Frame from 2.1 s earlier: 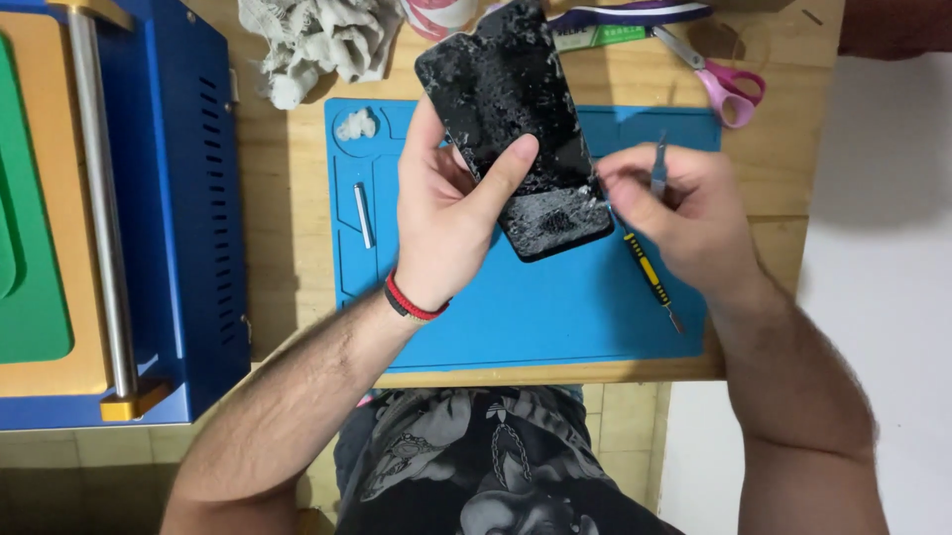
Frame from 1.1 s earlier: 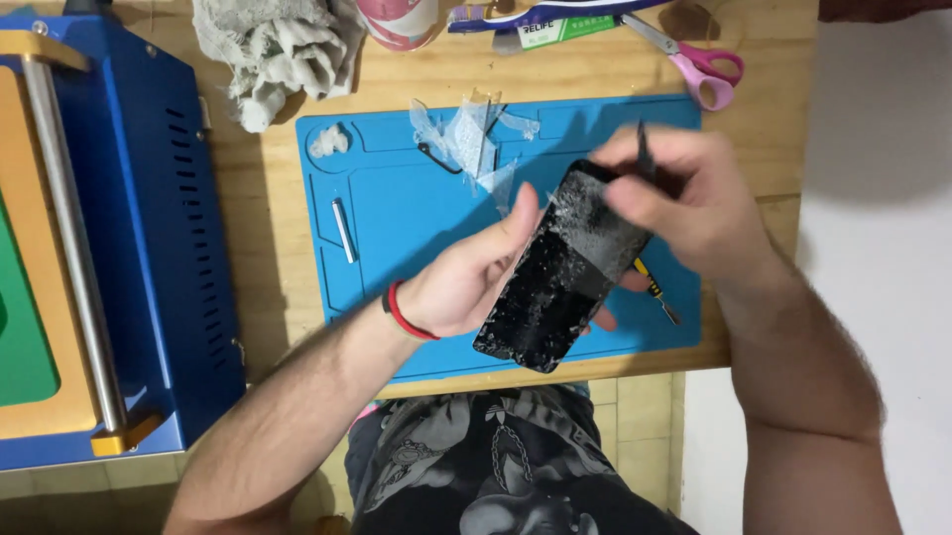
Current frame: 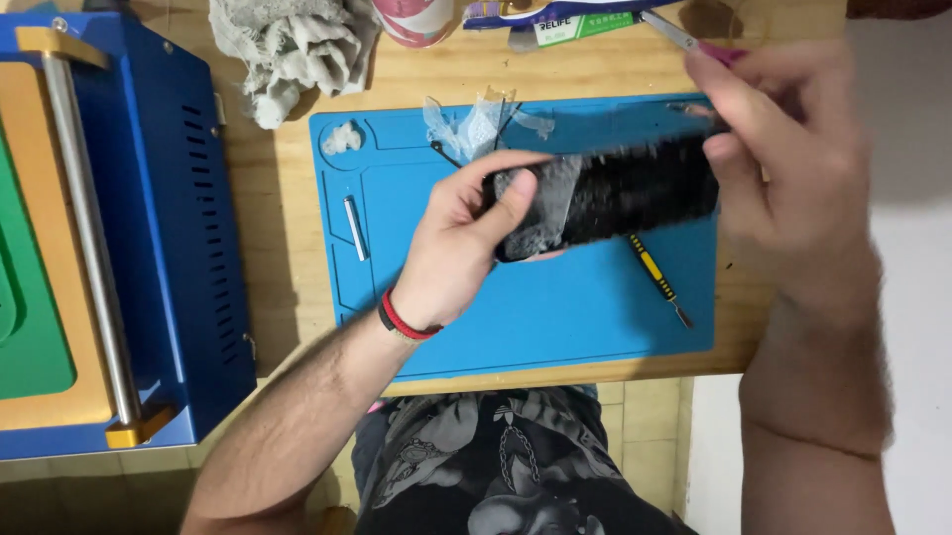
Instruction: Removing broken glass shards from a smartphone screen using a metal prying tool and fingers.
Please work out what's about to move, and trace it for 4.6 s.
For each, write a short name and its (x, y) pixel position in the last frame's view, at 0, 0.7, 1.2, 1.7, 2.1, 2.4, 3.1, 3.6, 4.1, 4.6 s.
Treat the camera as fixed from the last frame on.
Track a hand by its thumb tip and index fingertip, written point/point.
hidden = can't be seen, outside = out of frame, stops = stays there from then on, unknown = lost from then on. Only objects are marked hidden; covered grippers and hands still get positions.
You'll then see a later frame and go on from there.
shattered black smartphone screen: (613, 193) (599, 172) (599, 178) (598, 180) (596, 185) (593, 191) (575, 201) (577, 203) (594, 187) (582, 80)
metal scalpel-style prying tool: hidden (675, 147) (677, 165) (676, 168) (676, 171) (673, 179) (662, 194) (660, 198) (672, 172) (895, 94)
left hand: (531, 180)/(554, 167) (508, 164)/(556, 141) (514, 165)/(559, 138) (514, 163)/(560, 142) (518, 165)/(559, 146) (517, 166)/(555, 150) (513, 161)/(548, 158) (514, 161)/(549, 161) (516, 157)/(559, 148) (502, 157)/(482, 112)
right hand: (703, 132)/(683, 78) (675, 114)/(654, 136) (634, 147)/(642, 148) (643, 141)/(635, 152) (639, 146)/(636, 156) (637, 155)/(633, 163) (628, 167)/(622, 177) (634, 169)/(622, 181) (646, 172)/(672, 155) (790, 78)/(790, 79)

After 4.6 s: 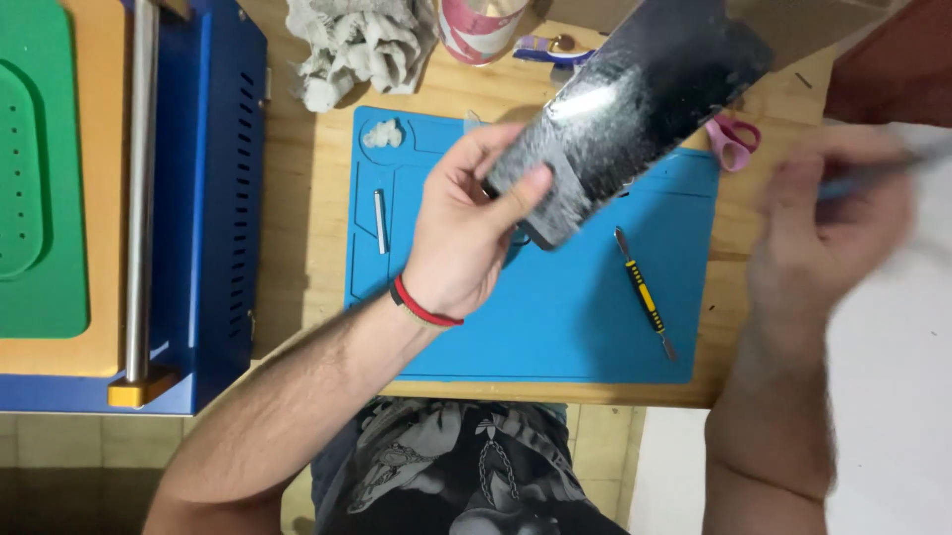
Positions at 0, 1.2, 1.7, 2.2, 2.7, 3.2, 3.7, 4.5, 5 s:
shattered black smartphone screen: (625, 119) (612, 196) (545, 226) (545, 235) (549, 241) (551, 240) (549, 237) (562, 246) (541, 238)
metal scalpel-style prying tool: (878, 174) hidden (727, 177) (727, 218) (730, 227) (732, 232) (734, 229) (712, 298) (699, 211)
left hand: (540, 175)/(527, 132) (564, 201)/(551, 178) (563, 201)/(552, 164) (564, 205)/(546, 162) (568, 212)/(550, 166) (569, 213)/(554, 168) (567, 212)/(549, 173) (585, 254)/(576, 230) (562, 215)/(533, 175)
right hand: (796, 148)/(792, 149) outside (726, 184)/(730, 162) (661, 212)/(677, 210) (659, 214)/(675, 216) (657, 211)/(677, 215) (664, 210)/(686, 211) (607, 244)/(618, 252) (623, 198)/(637, 200)

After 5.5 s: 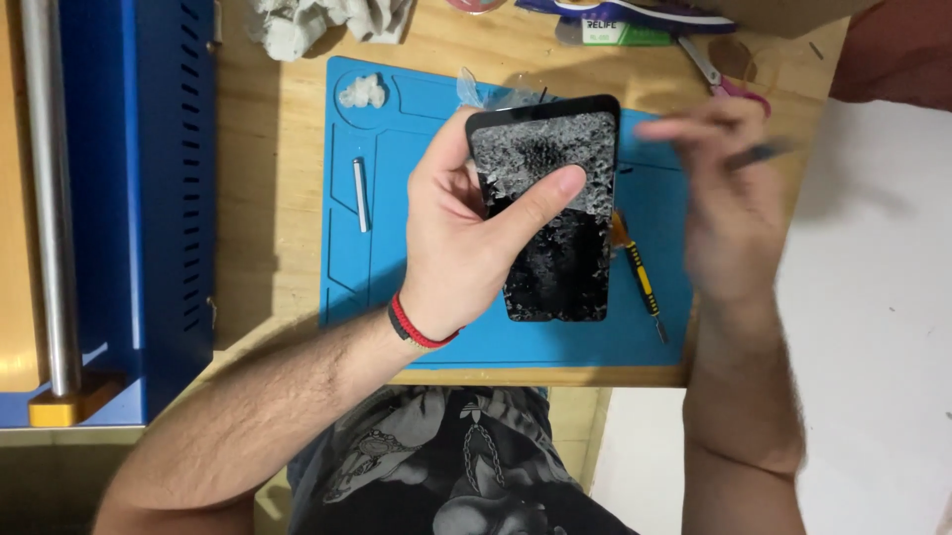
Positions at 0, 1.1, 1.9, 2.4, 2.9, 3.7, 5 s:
shattered black smartphone screen: (549, 210) (552, 217) (551, 221) (545, 218) (533, 201) (545, 208) (525, 188)
metal scalpel-style prying tool: (744, 158) (754, 202) (747, 195) (730, 199) (704, 192) hidden (648, 170)
left hand: (572, 180)/(544, 126) (581, 183)/(555, 125) (578, 181)/(556, 110) (574, 181)/(552, 134) (563, 162)/(533, 130) (572, 183)/(525, 183) (546, 141)/(507, 112)
right hand: (712, 142)/(651, 135) (685, 190)/(685, 187) (680, 183)/(661, 190) (654, 189)/(655, 194) (636, 203)/(635, 206) (583, 207)/(604, 203) (594, 173)/(603, 162)

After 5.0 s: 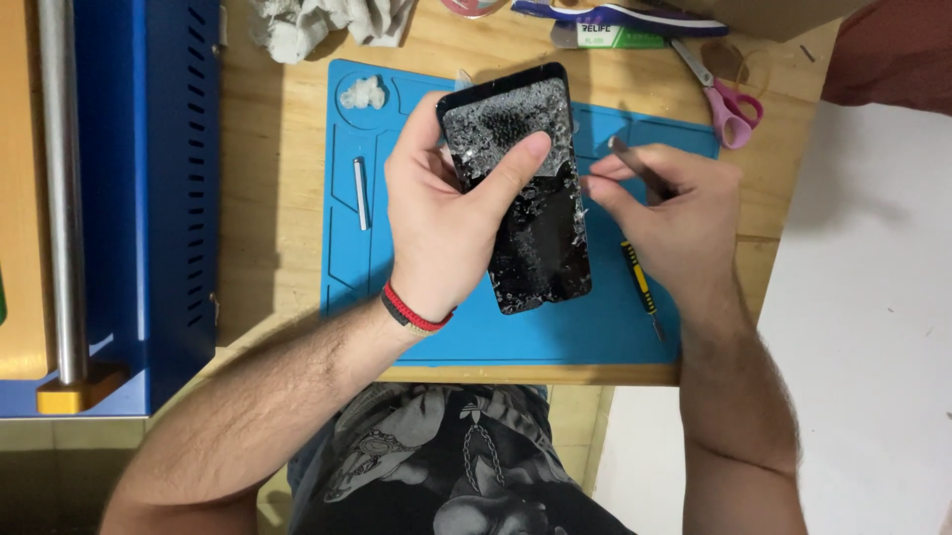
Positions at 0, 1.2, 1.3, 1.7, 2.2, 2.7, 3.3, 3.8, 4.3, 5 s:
shattered black smartphone screen: (521, 187) (527, 199) (533, 202) (545, 216) (548, 226) (554, 226) (549, 230) (542, 233) (542, 238) (552, 249)
metal scalpel-style prying tool: (643, 171) (773, 154) (761, 169) (722, 196) (741, 208) (736, 204) (721, 200) (715, 188) (709, 180) (686, 166)
left hand: (541, 141)/(503, 113) (554, 153)/(531, 105) (561, 162)/(538, 111) (573, 185)/(545, 134) (576, 190)/(549, 147) (574, 191)/(534, 170) (576, 191)/(534, 172) (577, 189)/(542, 166) (583, 195)/(558, 167) (595, 213)/(574, 187)
right hand: (589, 174)/(598, 163) (761, 140)/(674, 162) (786, 147)/(689, 172) (669, 193)/(667, 193) (682, 195)/(670, 193) (680, 179)/(670, 190) (660, 188)/(655, 198) (641, 192)/(642, 198) (631, 202)/(636, 203) (635, 210)/(639, 210)

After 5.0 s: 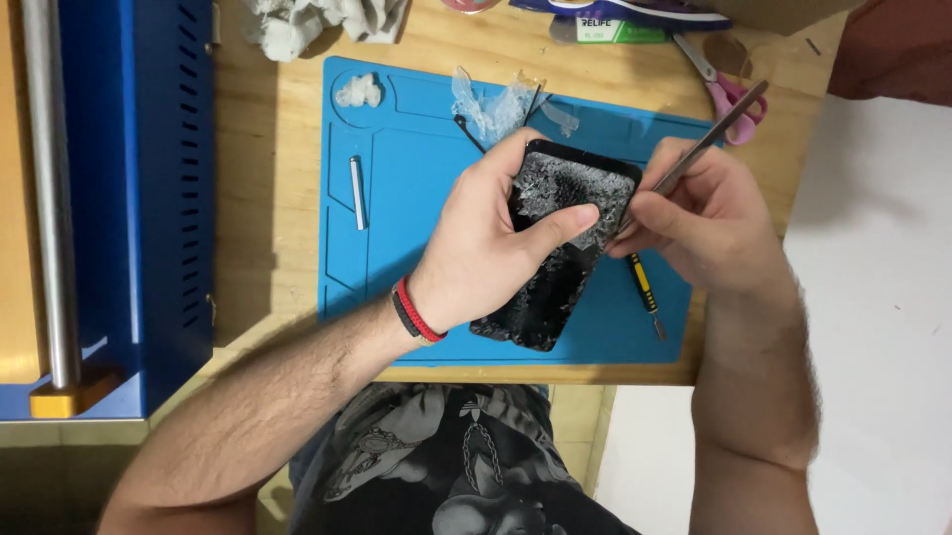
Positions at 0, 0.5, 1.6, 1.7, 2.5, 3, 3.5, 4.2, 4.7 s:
shattered black smartphone screen: (553, 244) (543, 224) (546, 242) (548, 233) (540, 251) (540, 250) (555, 260) (561, 221) (558, 239)
metal scalpel-style prying tool: (690, 159) (730, 118) (655, 172) (649, 175) (642, 184) (647, 176) (658, 164) (664, 202) (660, 172)
left hand: (597, 207)/(576, 180) (579, 178)/(559, 131) (583, 206)/(538, 198) (582, 206)/(541, 197) (582, 212)/(546, 194) (579, 206)/(532, 194) (587, 202)/(539, 203) (586, 217)/(549, 217) (587, 209)/(535, 214)
right hand: (638, 204)/(642, 204) (681, 156)/(671, 147) (598, 210)/(611, 212) (596, 210)/(610, 213) (594, 230)/(611, 230) (595, 213)/(610, 218) (613, 205)/(619, 212) (600, 202)/(613, 207) (614, 194)/(625, 200)

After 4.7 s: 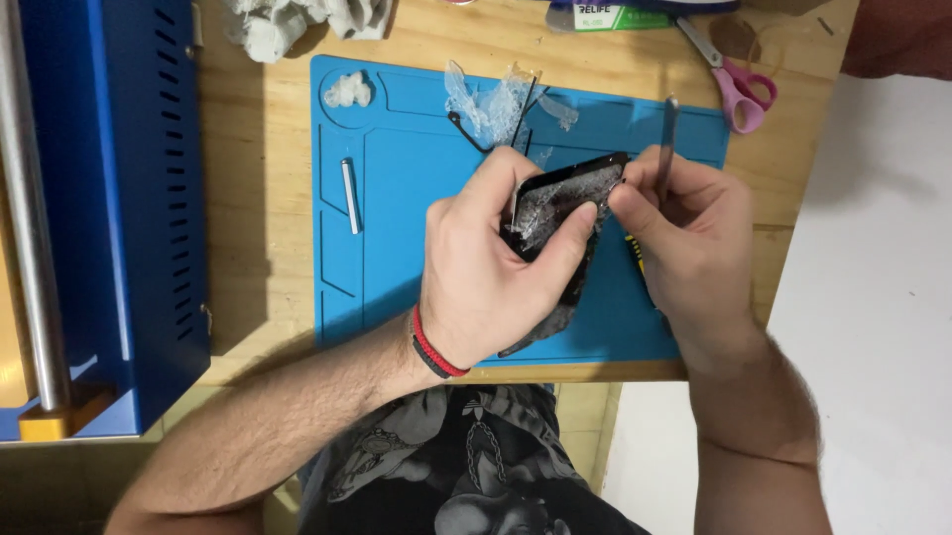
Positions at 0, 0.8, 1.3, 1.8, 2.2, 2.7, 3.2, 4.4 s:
shattered black smartphone screen: (558, 241) (548, 251) (557, 191) (572, 185) (562, 265) (574, 231) (586, 239) (629, 129)
metal scalpel-style prying tool: (663, 166) (669, 127) (781, 120) (777, 154) (699, 205) (722, 193) (757, 170) (813, 109)
left hand: (587, 209)/(533, 215) (579, 198)/(523, 185) (530, 139)/(524, 165) (524, 141)/(488, 171) (608, 235)/(556, 180) (565, 181)/(571, 177) (528, 136)/(534, 155) (560, 184)/(531, 79)
right hand: (615, 191)/(628, 196) (608, 149)/(623, 145) (785, 105)/(716, 119) (728, 151)/(711, 148) (657, 224)/(640, 220) (670, 205)/(662, 193) (695, 181)/(689, 168) (775, 118)/(750, 116)

